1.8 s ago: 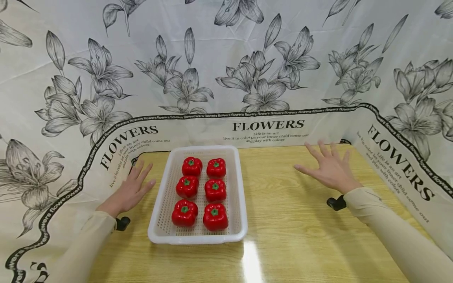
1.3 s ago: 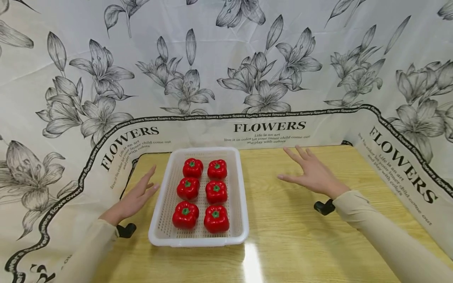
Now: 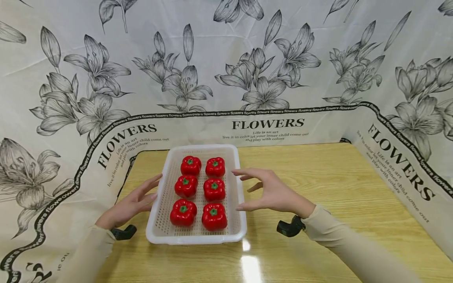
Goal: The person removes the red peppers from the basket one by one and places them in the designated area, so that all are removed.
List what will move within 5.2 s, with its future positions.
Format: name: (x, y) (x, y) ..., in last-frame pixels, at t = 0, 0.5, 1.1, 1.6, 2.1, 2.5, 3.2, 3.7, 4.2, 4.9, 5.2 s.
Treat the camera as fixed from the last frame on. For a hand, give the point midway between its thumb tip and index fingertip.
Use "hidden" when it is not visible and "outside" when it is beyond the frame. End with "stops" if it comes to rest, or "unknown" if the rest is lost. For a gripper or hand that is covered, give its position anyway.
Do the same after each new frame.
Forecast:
red bell pepper: (214, 217) (214, 217) (214, 217) (213, 216) (214, 216) (214, 217) (212, 209) (213, 191) (226, 163) (247, 146) (255, 147)
right hand: (241, 189) (226, 200) (219, 210) (218, 214) (218, 217) (219, 217) (215, 209) (217, 189) (230, 161) (251, 142) (259, 142)

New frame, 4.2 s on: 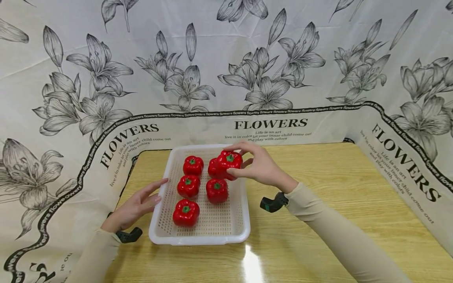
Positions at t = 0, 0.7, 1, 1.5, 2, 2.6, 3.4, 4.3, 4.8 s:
red bell pepper: (229, 164) (251, 147) (258, 148) (264, 152) (265, 158) stops
right hand: (233, 161) (255, 142) (262, 142) (269, 147) (271, 152) (270, 153) (271, 152) (270, 144) (254, 149)

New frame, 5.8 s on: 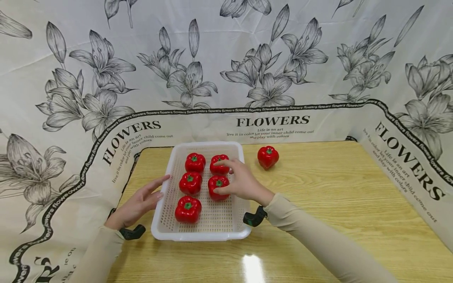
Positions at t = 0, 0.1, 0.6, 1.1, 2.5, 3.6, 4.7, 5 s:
red bell pepper: (219, 187) (219, 187) (218, 185) (218, 187) (216, 187) (230, 165) (267, 144) (276, 142)
right hand: (221, 178) (220, 180) (219, 184) (219, 185) (218, 185) (231, 161) (269, 138) (280, 136)

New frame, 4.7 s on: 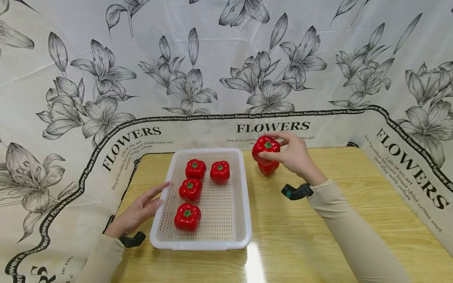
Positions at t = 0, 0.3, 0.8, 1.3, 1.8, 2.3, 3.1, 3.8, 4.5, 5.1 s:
red bell pepper: (266, 150) (276, 148) (288, 151) (293, 158) (294, 163) stops
right hand: (269, 145) (279, 142) (292, 144) (297, 151) (298, 156) (298, 158) (300, 158) (302, 158) (294, 145) (268, 144)

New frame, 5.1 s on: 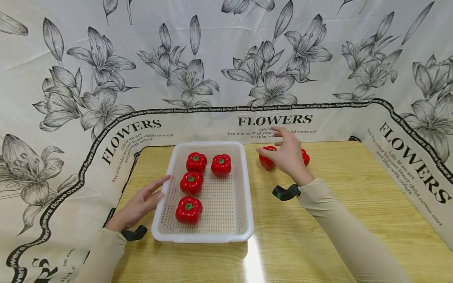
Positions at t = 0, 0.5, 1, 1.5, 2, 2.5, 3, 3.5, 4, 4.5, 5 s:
red bell pepper: (221, 165) (221, 165) (221, 165) (221, 165) (220, 165) (220, 165) (220, 165) (220, 165) (219, 165) (218, 163) (218, 155)
right hand: (271, 138) (250, 145) (231, 153) (223, 157) (221, 160) (221, 161) (222, 162) (222, 161) (222, 160) (220, 159) (220, 151)

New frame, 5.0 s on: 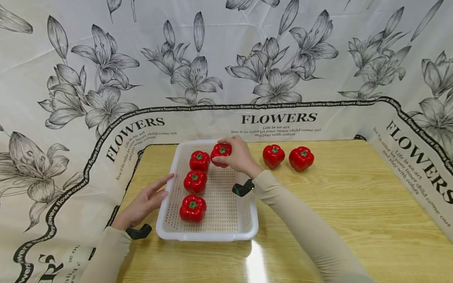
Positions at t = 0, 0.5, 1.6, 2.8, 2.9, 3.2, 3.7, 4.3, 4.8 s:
red bell pepper: (222, 154) (232, 140) (278, 119) (327, 134) (329, 136) (334, 146) (332, 159) (331, 162) (331, 162)
right hand: (224, 150) (233, 136) (280, 113) (331, 126) (334, 129) (338, 139) (337, 151) (337, 156) (337, 155)

